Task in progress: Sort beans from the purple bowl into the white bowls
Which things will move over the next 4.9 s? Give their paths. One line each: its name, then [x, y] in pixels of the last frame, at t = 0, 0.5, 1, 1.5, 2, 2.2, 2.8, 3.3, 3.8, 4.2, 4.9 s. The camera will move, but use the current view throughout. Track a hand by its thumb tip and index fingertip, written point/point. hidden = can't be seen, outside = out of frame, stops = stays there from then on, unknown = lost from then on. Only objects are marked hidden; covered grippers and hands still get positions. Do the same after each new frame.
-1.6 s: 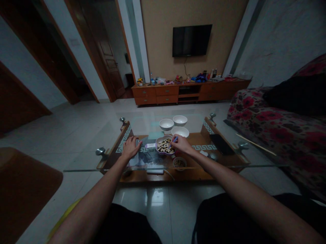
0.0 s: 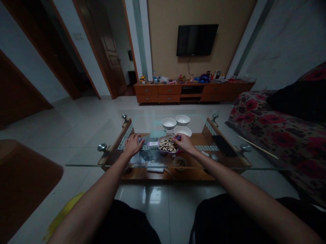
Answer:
purple tweezers: [176, 138] [175, 138] [186, 130] [175, 139] [174, 140] [179, 135] [175, 137] [172, 138] [183, 130] [182, 133] [174, 137]
right hand: [173, 140]/[173, 139] [171, 140]/[171, 140] [181, 129]/[181, 129] [172, 141]/[172, 141] [171, 142]/[171, 143] [175, 135]/[175, 136] [171, 138]/[171, 138] [170, 139]/[169, 139] [178, 130]/[178, 130] [177, 133]/[177, 133] [171, 137]/[171, 138]

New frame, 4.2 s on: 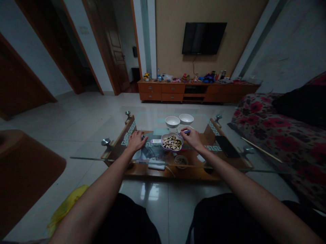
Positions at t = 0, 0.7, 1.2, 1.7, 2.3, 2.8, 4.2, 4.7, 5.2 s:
purple tweezers: [185, 132] [176, 136] [189, 126] [179, 136] [178, 136] [185, 131] [183, 136] [181, 137] [193, 128]
right hand: [181, 132]/[180, 132] [173, 135]/[174, 136] [185, 126]/[185, 126] [175, 137]/[175, 136] [176, 137]/[175, 137] [181, 132]/[180, 133] [179, 138]/[178, 139] [178, 140]/[177, 139] [190, 127]/[189, 127]

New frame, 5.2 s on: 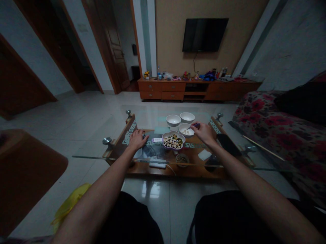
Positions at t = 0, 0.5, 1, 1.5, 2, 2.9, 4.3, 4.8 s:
purple tweezers: [194, 126] [198, 127] [198, 127] [184, 133] [182, 134] [193, 127] [193, 127] [175, 135]
right hand: [191, 126]/[191, 126] [195, 128]/[195, 128] [194, 127]/[194, 128] [180, 134]/[180, 136] [178, 135]/[178, 136] [192, 126]/[191, 126] [191, 127]/[191, 127] [172, 136]/[170, 135]

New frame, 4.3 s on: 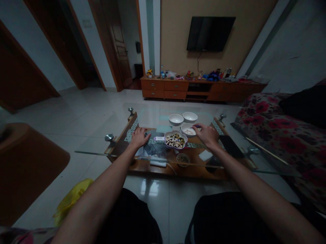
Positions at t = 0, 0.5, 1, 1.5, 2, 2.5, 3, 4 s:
purple tweezers: [196, 127] [177, 135] [175, 135] [191, 127] [180, 134] [179, 134] [189, 127] [184, 132]
right hand: [193, 127]/[193, 126] [174, 135]/[172, 134] [172, 135]/[170, 134] [188, 129]/[187, 128] [177, 135]/[176, 135] [177, 135]/[175, 135] [186, 127]/[184, 127] [181, 133]/[181, 135]

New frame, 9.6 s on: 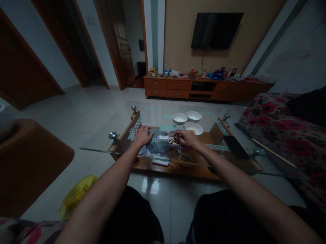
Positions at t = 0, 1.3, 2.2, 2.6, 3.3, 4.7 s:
purple tweezers: [178, 136] [179, 133] [180, 133] [179, 134] [184, 132] [180, 134]

